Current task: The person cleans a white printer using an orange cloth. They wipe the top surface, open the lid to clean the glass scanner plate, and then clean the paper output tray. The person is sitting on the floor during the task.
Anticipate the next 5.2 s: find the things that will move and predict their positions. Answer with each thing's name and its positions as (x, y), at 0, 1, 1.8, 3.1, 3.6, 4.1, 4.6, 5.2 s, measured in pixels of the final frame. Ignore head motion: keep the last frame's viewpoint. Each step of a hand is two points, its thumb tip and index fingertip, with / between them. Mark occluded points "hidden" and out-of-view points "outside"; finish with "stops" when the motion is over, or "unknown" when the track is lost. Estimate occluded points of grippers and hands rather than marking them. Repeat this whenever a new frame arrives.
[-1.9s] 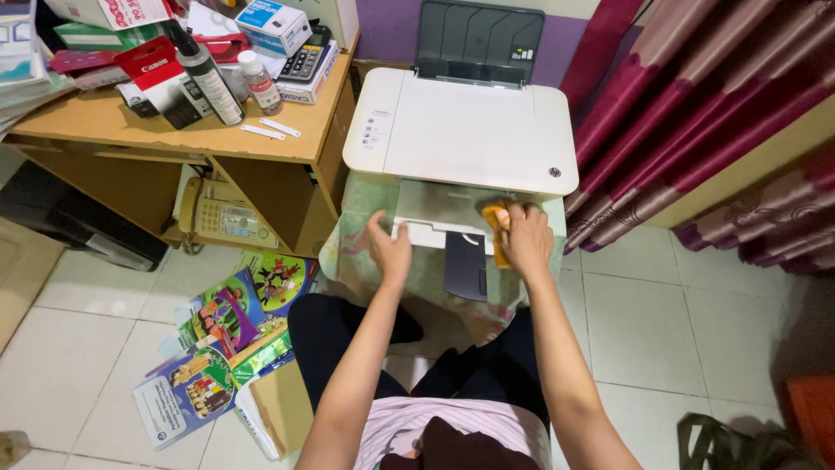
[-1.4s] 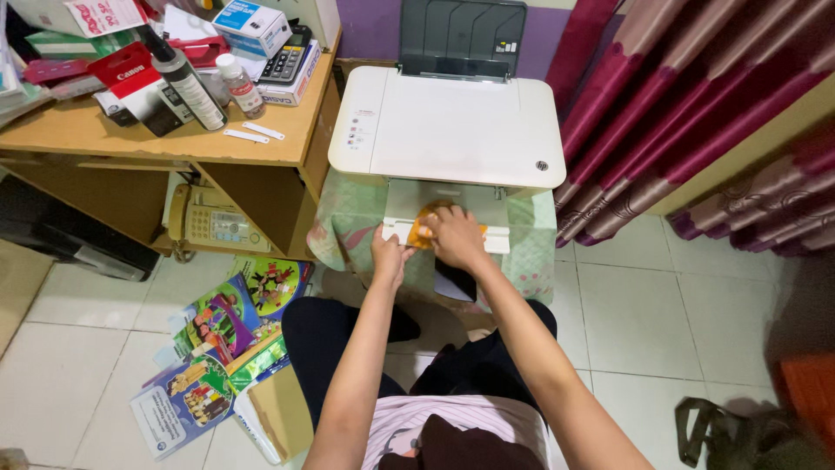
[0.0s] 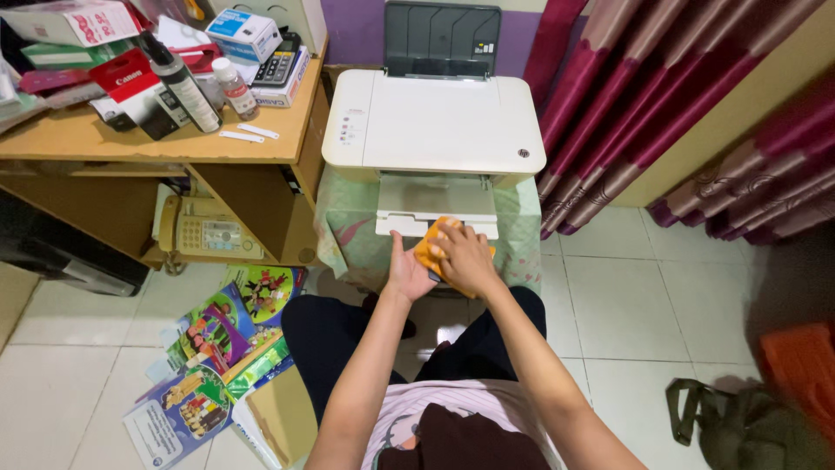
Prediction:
orange cloth: (437, 248) (440, 281) (465, 246) (490, 245) (500, 248) (489, 249) (506, 264) (450, 223)
dark tray extender flap: (437, 273) (446, 241) (446, 251) (453, 253) (444, 255) stops
left hand: (389, 230)/(444, 231) (387, 232)/(444, 236) (386, 229)/(446, 233) (432, 239)/(449, 240) (400, 239)/(413, 240) (373, 229)/(373, 217) (370, 220)/(383, 218) (377, 221)/(387, 215)
right hand: (444, 260)/(431, 241) (459, 297)/(435, 286) (478, 262)/(460, 244) (493, 251)/(483, 232) (501, 250)/(491, 232) (467, 249)/(460, 234) (509, 249)/(497, 236) (434, 238)/(419, 233)

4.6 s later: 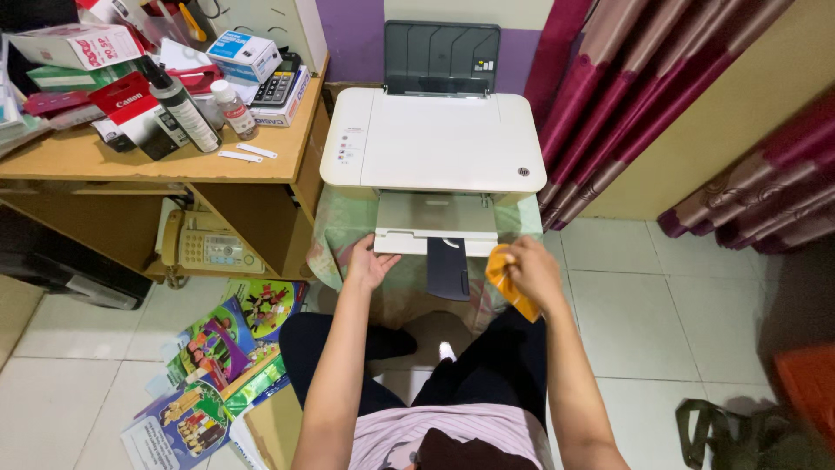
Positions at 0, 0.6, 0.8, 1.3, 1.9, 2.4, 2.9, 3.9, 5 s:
orange cloth: (510, 279) (453, 238) (483, 236) (479, 242) (492, 255) (469, 268) (476, 304) (460, 252) (394, 306)
right hand: (512, 264)/(501, 251) (437, 253)/(422, 247) (486, 253)/(462, 240) (441, 249)/(426, 231) (475, 254)/(466, 235) (473, 269)/(452, 254) (477, 292)/(458, 271) (455, 249)/(436, 232) (398, 302)/(390, 284)

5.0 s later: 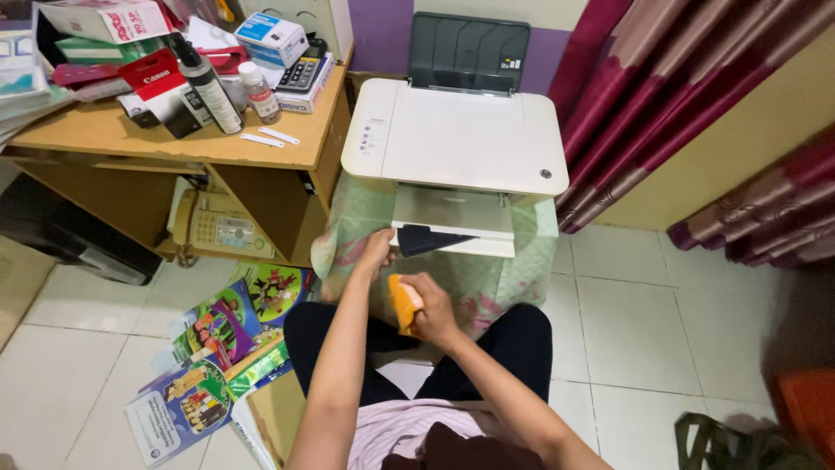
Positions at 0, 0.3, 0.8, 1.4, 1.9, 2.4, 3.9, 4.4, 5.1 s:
orange cloth: (404, 303) (427, 260) (429, 240) (452, 226) (442, 203) (477, 209) (505, 262) (466, 250) (531, 211)
white printer output tray: (453, 225) (451, 221) (451, 222) (452, 223) (451, 221) (450, 218) (450, 225) (453, 223) (456, 197)
dark tray extender flap: (428, 240) (422, 235) (403, 230) (413, 228) (413, 228) (413, 228) (413, 228) (413, 228) hidden
left hand: (391, 230)/(399, 234) (390, 228)/(399, 228) (397, 235)/(404, 224) (402, 228)/(397, 223) (400, 229)/(404, 222) (399, 229)/(404, 222) (395, 240)/(406, 225) (389, 232)/(398, 222) (408, 202)/(398, 164)
right hand: (409, 299)/(402, 280) (417, 272)/(407, 253) (428, 237)/(411, 223) (434, 215)/(437, 208) (414, 189)/(417, 178) (447, 199)/(445, 193) (475, 254)/(478, 243) (442, 249)/(440, 232) (520, 214)/(524, 205)

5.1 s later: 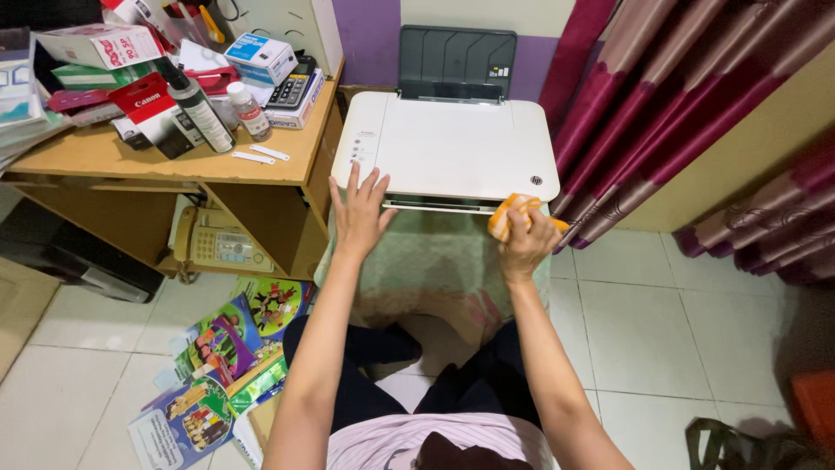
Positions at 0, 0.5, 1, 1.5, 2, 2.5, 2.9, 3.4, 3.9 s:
orange cloth: (519, 217) (509, 232) (419, 203) (510, 210) (427, 207) (426, 164) (407, 115) (415, 127) (448, 108)
left hand: (396, 211)/(385, 174) (387, 193)/(384, 170) (374, 194)/(385, 171) (361, 198)/(384, 171) (362, 198)/(382, 172) (342, 159)/(344, 148) (378, 149)/(359, 133) (383, 140)/(371, 118) (389, 129)/(372, 109)
right hand: (509, 220)/(512, 211) (497, 238)/(511, 230) (400, 204)/(399, 199) (500, 225)/(477, 210) (408, 229)/(409, 225) (404, 191)/(400, 158) (377, 122)/(380, 103) (395, 137)/(388, 122) (426, 116)/(424, 98)

